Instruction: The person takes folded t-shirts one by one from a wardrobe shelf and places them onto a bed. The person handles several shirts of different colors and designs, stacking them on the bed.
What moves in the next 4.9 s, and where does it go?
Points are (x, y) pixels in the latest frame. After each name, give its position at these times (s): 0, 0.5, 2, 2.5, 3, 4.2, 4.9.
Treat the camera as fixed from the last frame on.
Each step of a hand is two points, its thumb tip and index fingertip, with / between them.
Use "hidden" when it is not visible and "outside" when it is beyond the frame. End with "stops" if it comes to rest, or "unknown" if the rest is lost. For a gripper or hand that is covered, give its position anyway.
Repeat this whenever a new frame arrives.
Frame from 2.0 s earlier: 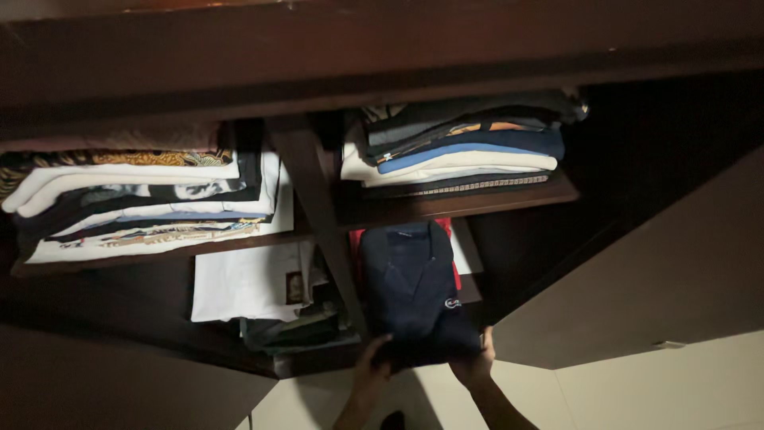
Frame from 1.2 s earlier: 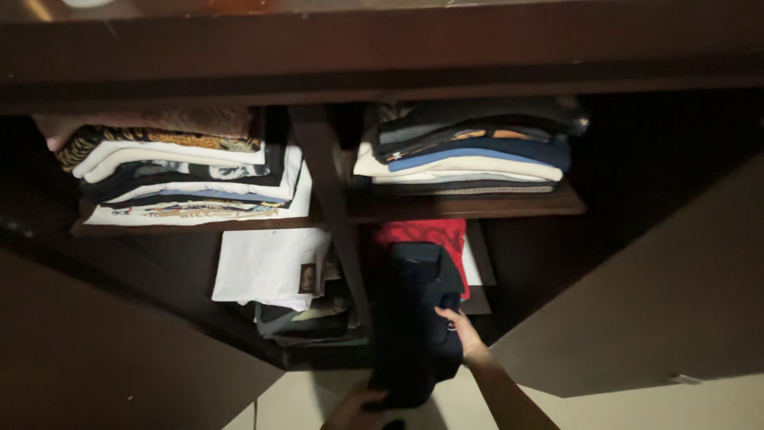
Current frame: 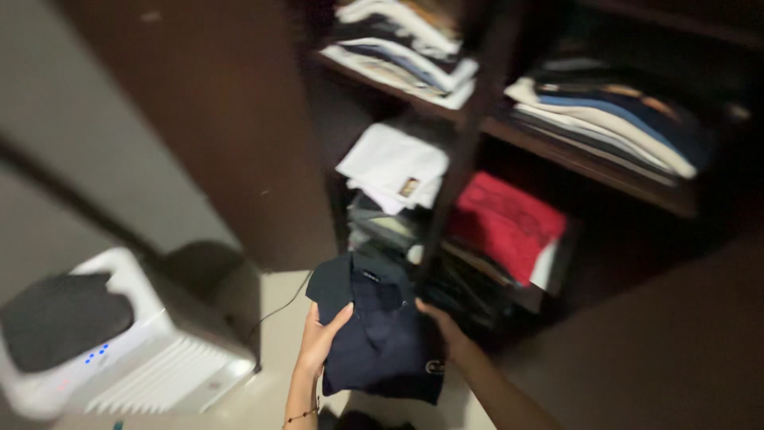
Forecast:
navy polo shirt: (377, 332) outside outside outside outside hidden hidden
left hand: (351, 307)/(339, 287) outside outside outside outside outside outside
right hand: (417, 298)/(402, 308) (232, 397)/(223, 406) outside outside outside outside outside

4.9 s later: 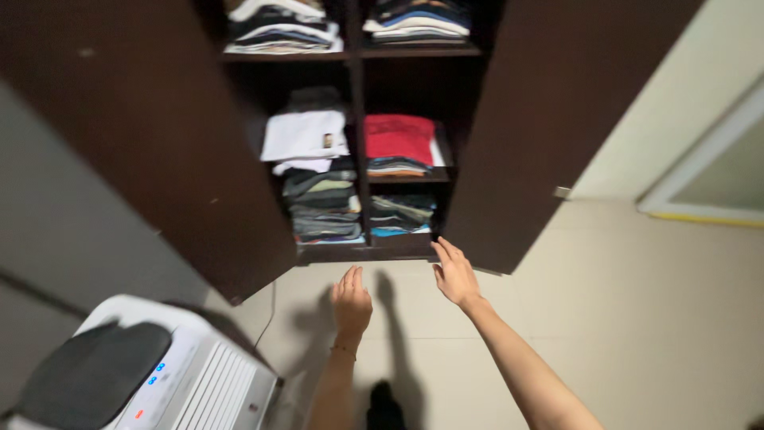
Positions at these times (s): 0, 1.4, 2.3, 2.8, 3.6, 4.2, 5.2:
red DESIGN t-shirt: (399, 139) (399, 139) (402, 118) (405, 133) (398, 163) (375, 154) (351, 352)
left hand: (364, 290)/(358, 268) (386, 190)/(383, 186) (391, 165)/(403, 161) (406, 157)/(406, 152) (389, 192)/(387, 187) (359, 200)/(378, 182) (357, 414)/(342, 393)
right hand: (436, 267)/(434, 243) (425, 160)/(418, 156) (416, 129)/(412, 129) (425, 160)/(423, 163) (411, 149)/(418, 147) (369, 126)/(351, 120) (318, 306)/(310, 335)

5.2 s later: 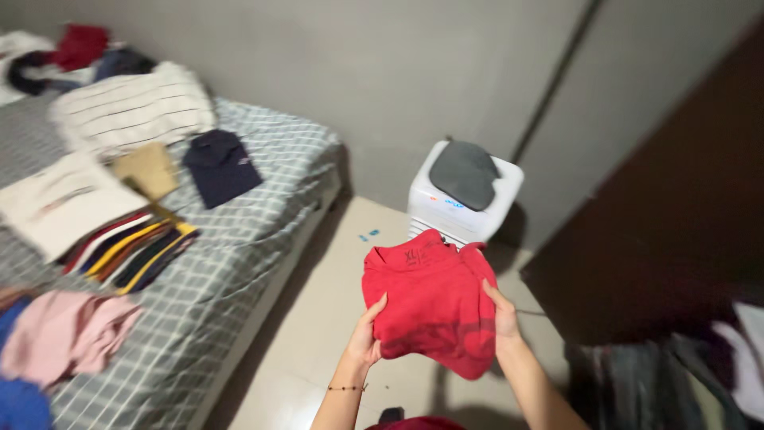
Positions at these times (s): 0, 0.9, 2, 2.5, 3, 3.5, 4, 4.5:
red DESIGN t-shirt: (432, 303) (305, 168) (194, 125) (204, 142) (200, 135) (178, 135) (178, 135) hidden
left hand: (382, 298)/(403, 294) (244, 185)/(271, 180) (159, 127)/(157, 128) (185, 156)/(167, 158) (187, 185)/(181, 198) (223, 161)/(212, 146) (325, 140)/(329, 124) (412, 242)/(438, 234)
right hand: (486, 283)/(460, 275) (340, 124)/(326, 131) (232, 118)/(234, 115) (235, 141)/(246, 138) (248, 159)/(255, 157) (276, 156)/(278, 147) (371, 145)/(381, 126) (447, 290)/(482, 277)

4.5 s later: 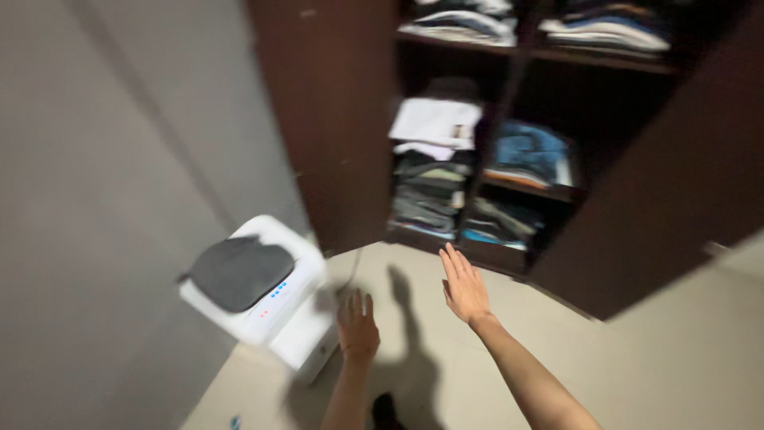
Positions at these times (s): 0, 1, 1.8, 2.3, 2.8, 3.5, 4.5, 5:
dark t-shirt with blue skull print: (529, 152) (529, 152) (529, 152) (530, 155) (541, 143) (546, 178) (445, 217) (387, 346)
left hand: (371, 323)/(366, 295) (446, 231)/(451, 214) (480, 223)/(474, 208) (474, 233)/(467, 220) (495, 178)/(499, 183) (548, 163)/(527, 147) (407, 222)/(429, 211) (398, 402)/(381, 394)
right hand: (446, 284)/(444, 252) (531, 217)/(532, 213) (538, 172)/(537, 156) (534, 168)/(533, 168) (558, 154)/(558, 153) (566, 174)/(553, 175) (461, 176)/(442, 180) (386, 288)/(363, 294)

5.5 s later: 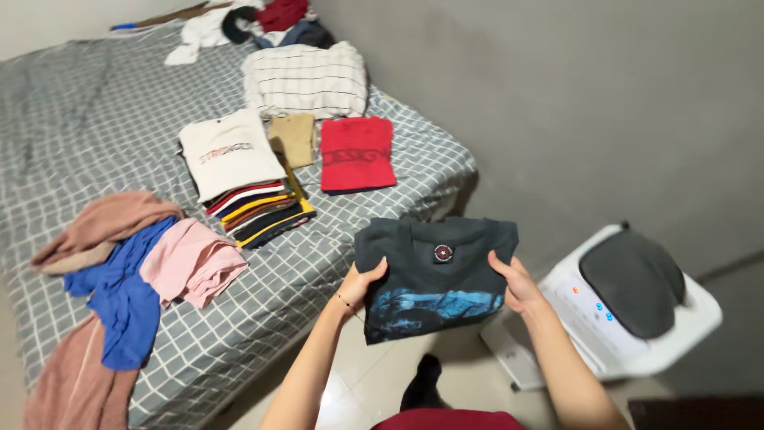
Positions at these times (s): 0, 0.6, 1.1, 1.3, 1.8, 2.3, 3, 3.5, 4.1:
dark t-shirt with blue skull print: (434, 277) (410, 201) (367, 145) (355, 130) (344, 117) (345, 132) (344, 127) (342, 122) hidden
left hand: (385, 262)/(388, 253) (369, 197)/(367, 194) (331, 147)/(333, 150) (322, 133)/(325, 138) (319, 109)/(322, 115) (321, 155)/(311, 165) (319, 158)/(312, 166) (335, 153)/(326, 140) (472, 159)/(486, 140)
right hand: (491, 254)/(477, 249) (447, 176)/(440, 175) (402, 138)/(402, 142) (390, 133)/(395, 134) (376, 107)/(385, 113) (377, 157)/(383, 166) (380, 157)/(386, 160) (396, 156)/(406, 145) (524, 201)/(552, 181)

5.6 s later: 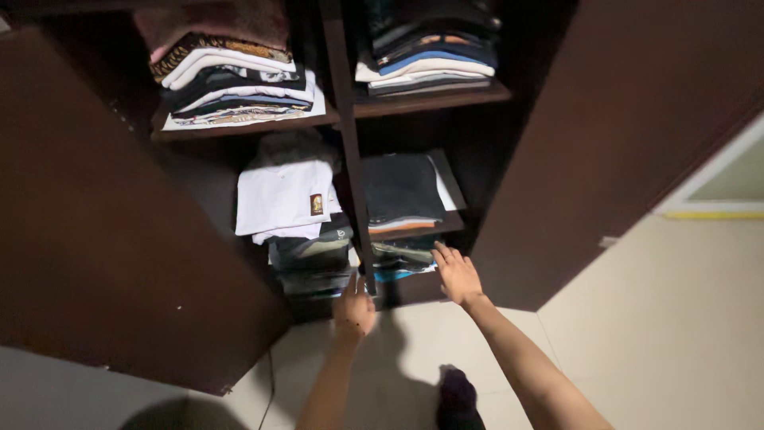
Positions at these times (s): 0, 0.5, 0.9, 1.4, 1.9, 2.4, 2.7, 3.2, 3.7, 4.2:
plain black t-shirt: (400, 186) (400, 186) (400, 186) (406, 189) (408, 186) (418, 227) (424, 253) (393, 280) (323, 412) outside
left hand: (366, 298)/(362, 273) (370, 272)/(358, 259) (383, 282)/(369, 281) (382, 307)/(374, 299) (406, 268)/(414, 276) (383, 235)/(393, 255) (404, 275)/(391, 256) (376, 292)/(361, 278) outside outside
right hand: (442, 277)/(435, 249) (423, 226)/(418, 213) (413, 218)/(405, 197) (415, 201)/(412, 199) (433, 179)/(422, 171) (447, 252)/(435, 254) (440, 277)/(437, 275) (400, 249)/(393, 261) (313, 327)/(304, 347) outside

